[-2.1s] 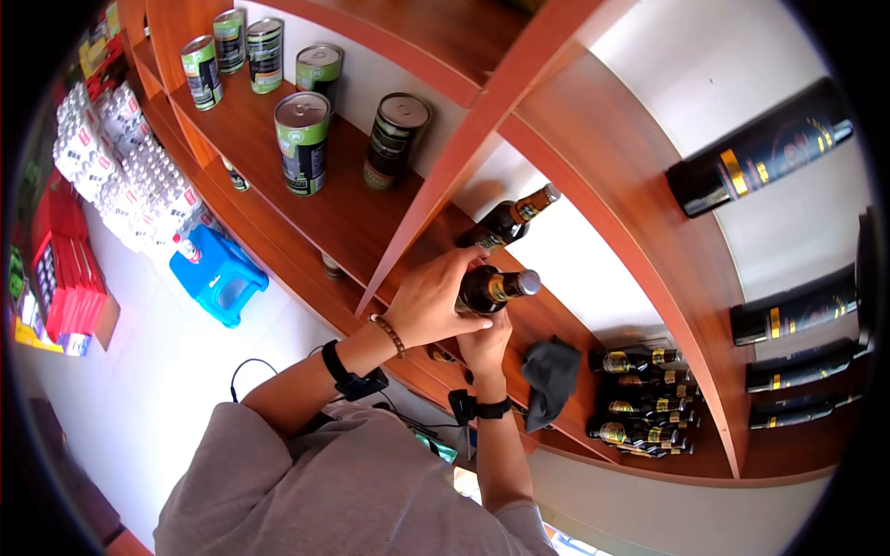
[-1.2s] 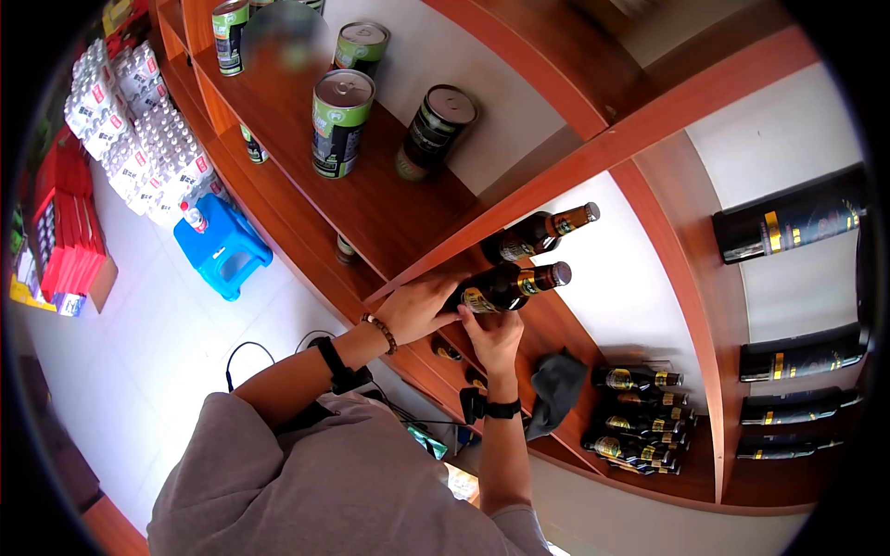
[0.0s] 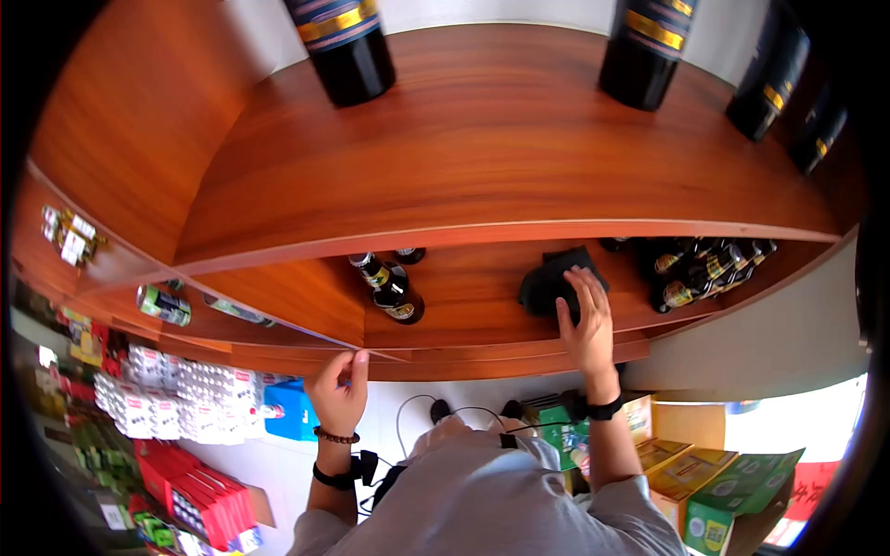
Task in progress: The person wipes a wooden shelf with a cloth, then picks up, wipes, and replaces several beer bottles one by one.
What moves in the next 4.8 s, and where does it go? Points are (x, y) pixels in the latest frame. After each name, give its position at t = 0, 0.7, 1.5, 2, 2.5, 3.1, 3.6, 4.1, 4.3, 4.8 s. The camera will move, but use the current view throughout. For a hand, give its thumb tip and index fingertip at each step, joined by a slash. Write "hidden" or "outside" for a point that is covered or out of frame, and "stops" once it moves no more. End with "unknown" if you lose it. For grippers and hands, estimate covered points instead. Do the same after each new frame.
dark grey cloth: (559, 282) (568, 291) (582, 309) (552, 260) (606, 300) (528, 275) (631, 327) (649, 422) (658, 406) (656, 305)
dark beer bottle with gold label: (629, 218) (629, 218) (629, 218) (629, 218) (629, 218) (629, 218) (629, 218) (634, 215) (631, 217) (598, 247)
left hand: (363, 353)/(357, 359) (300, 315)/(256, 302) (302, 305)/(262, 295) (302, 301)/(263, 291) (300, 310)/(261, 299) (541, 328)/(532, 306) (581, 259)/(576, 236) (665, 187)/(647, 169) (658, 190)/(646, 179) (635, 232)/(632, 217)
right hand: (565, 299)/(568, 277) (556, 316)/(555, 282) (562, 327)/(565, 298) (533, 263)/(539, 237) (596, 312)/(603, 289) (515, 310)/(515, 285) (666, 345)/(667, 335) (683, 368)/(682, 366) (698, 367)/(682, 374) (675, 354)/(687, 315)

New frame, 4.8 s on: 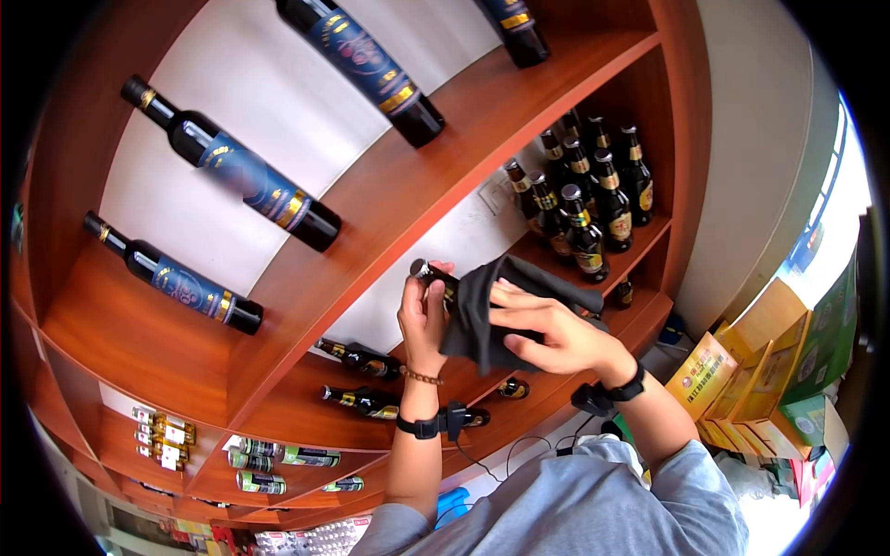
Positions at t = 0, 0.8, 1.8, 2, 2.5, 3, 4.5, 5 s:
dark grey cloth: (501, 309) (487, 360) (491, 341) (491, 342) (483, 350) (505, 353) (440, 336) (449, 331)
dark beer bottle with gold label: (459, 295) (437, 346) (440, 338) (437, 339) (435, 329) (437, 326) (474, 347) (470, 352)
left hand: (436, 279)/(439, 266) (373, 293)/(385, 325) (370, 302)/(382, 330) (380, 316)/(388, 299) (450, 327)/(425, 311) (443, 329)/(418, 318) (467, 358)/(451, 343) (479, 360)/(467, 340)
right hand: (508, 341)/(480, 311) (465, 378)/(450, 353) (472, 371)/(461, 326) (470, 372)/(464, 325) (460, 358)/(462, 323) (496, 348)/(496, 331) (432, 314)/(426, 331) (439, 296)/(433, 303)

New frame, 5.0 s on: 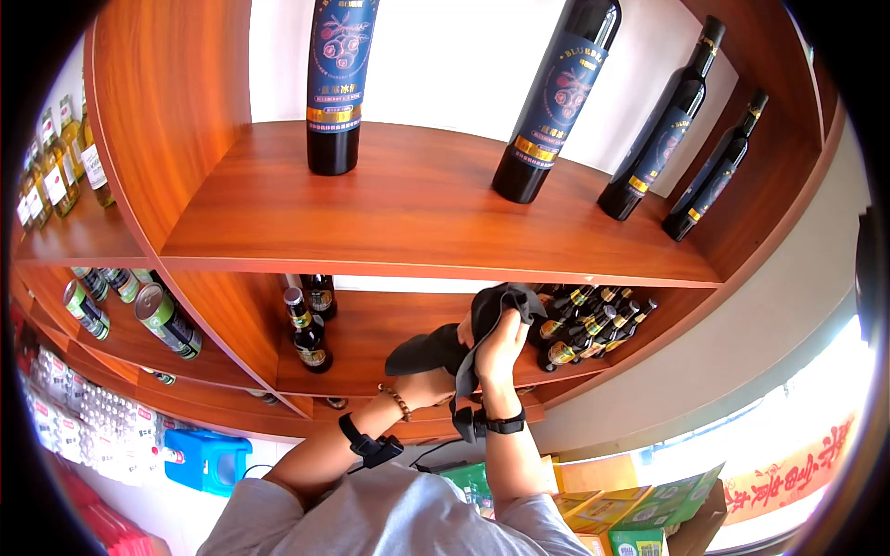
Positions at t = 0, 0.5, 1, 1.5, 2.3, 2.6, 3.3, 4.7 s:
dark grey cloth: (473, 336) (507, 314) (484, 333) stops
dark beer bottle with gold label: (443, 358) (434, 360) (394, 324) (414, 312) (394, 296) (394, 299) (390, 287) (390, 283)
left hand: (471, 375)/(468, 351) (449, 388)/(442, 361) (430, 336)/(399, 317) (416, 341)/(400, 287) (409, 304)/(384, 277) (406, 301)/(378, 278) (406, 301)/(373, 273) (381, 335)/(365, 309)
right hand: (498, 306)/(485, 306) (509, 297)/(505, 287) (398, 377)/(424, 325) (398, 341)/(412, 307) (394, 316)/(393, 290) (393, 321)/(392, 288) (388, 319)/(388, 292) (406, 319)/(405, 296)

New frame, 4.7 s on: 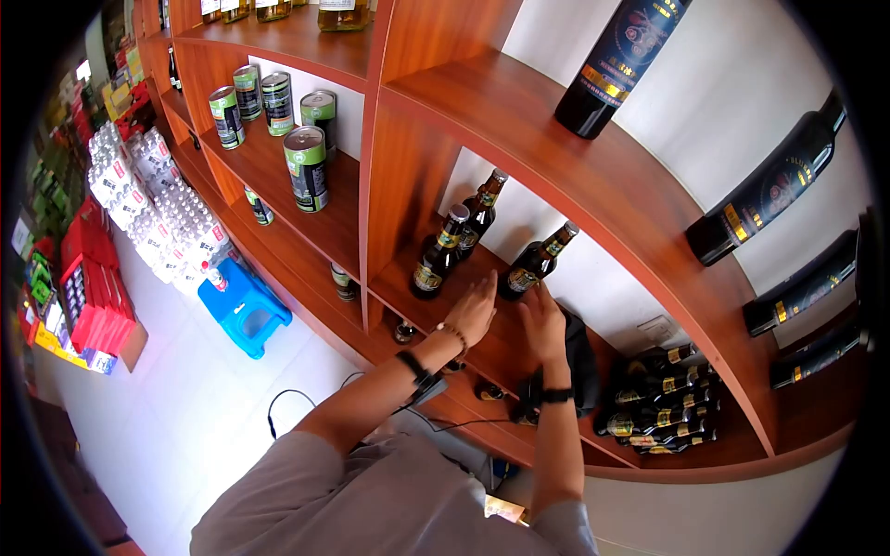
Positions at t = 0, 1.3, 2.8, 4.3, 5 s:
dark grey cloth: (576, 361) (465, 340) (447, 343) (560, 326) (549, 321)
left hand: (493, 304)/(495, 273) (432, 297)/(420, 256) (322, 299)/(325, 288) (392, 234)/(368, 202) (372, 222)/(351, 198)
right hand: (526, 305)/(538, 285) (448, 317)/(451, 296) (452, 335)/(444, 324) (542, 328)/(561, 312) (524, 330)/(536, 311)

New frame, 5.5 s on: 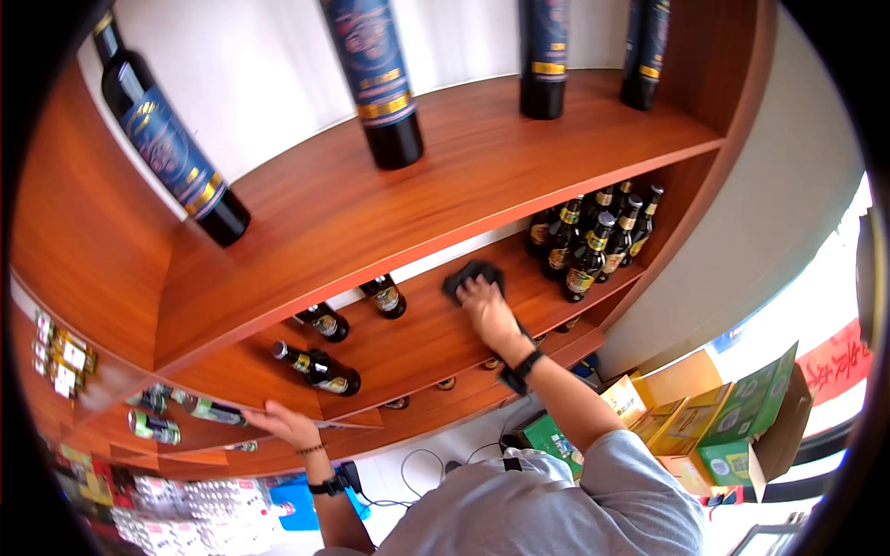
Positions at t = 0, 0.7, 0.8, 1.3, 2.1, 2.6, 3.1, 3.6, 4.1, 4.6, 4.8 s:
dark grey cloth: (473, 282) (605, 354) (614, 351) (638, 330) (450, 399) (449, 422) (449, 396) (463, 409) (456, 373) (443, 381) (454, 359)
dark beer bottle with yellow-green label: (585, 264) (585, 264) (585, 264) (577, 285) (416, 365) (412, 376) (418, 327) (383, 351) (376, 350) (428, 373) (411, 377)
left hand: (264, 409)/(238, 404) (592, 249)/(587, 225) (605, 237)/(598, 213) (607, 253)/(598, 250) (388, 377)/(410, 351) (344, 357)/(354, 364) (425, 375)/(378, 332) (408, 398)/(367, 353) (398, 381)/(349, 360) (428, 407)/(383, 376) (424, 418)/(375, 389)
right hand: (472, 307)/(466, 290) (630, 348)/(612, 336) (641, 350)/(623, 334) (646, 357)/(642, 302) (443, 412)/(422, 372) (435, 438)/(418, 416) (422, 393)/(423, 347) (448, 376)/(439, 364) (451, 359)/(445, 347) (433, 359)/(423, 360) (442, 360)/(427, 343)

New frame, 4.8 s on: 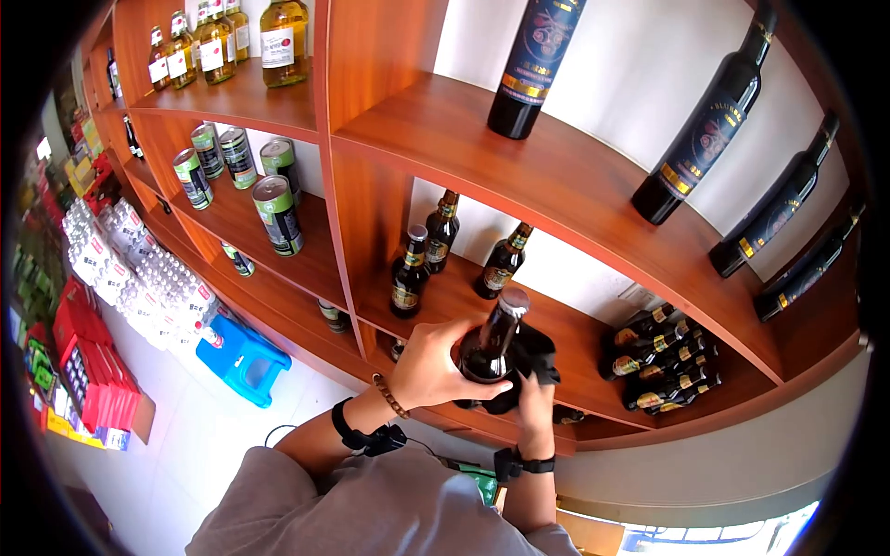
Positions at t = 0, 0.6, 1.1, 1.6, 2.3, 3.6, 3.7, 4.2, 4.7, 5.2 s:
dark grey cloth: (527, 364) (571, 340) (504, 351) (560, 353) (539, 354) (524, 370) (527, 383) (525, 389) (620, 317) (613, 351)
dark beer bottle with yellow-green label: (489, 347) (475, 334) (507, 339) (490, 332) (497, 357) (477, 338) (481, 341) (486, 350) (497, 354) (495, 347)
left hand: (503, 384)/(492, 332) (491, 365)/(478, 314) (492, 358)/(497, 317) (488, 347)/(483, 313) (496, 371)/(495, 332) (476, 281)/(460, 296) (478, 287)/(458, 304) (481, 315)/(462, 329) (497, 318)/(476, 332) (535, 341)/(519, 323)
right hand: (519, 357)/(519, 336) (590, 347)/(587, 329) (504, 347)/(513, 326) (552, 363)/(546, 352) (531, 357)/(545, 332) (476, 384)/(501, 346) (480, 383)/(499, 347) (485, 377)/(493, 373) (567, 331)/(599, 314) (474, 375)/(495, 343)

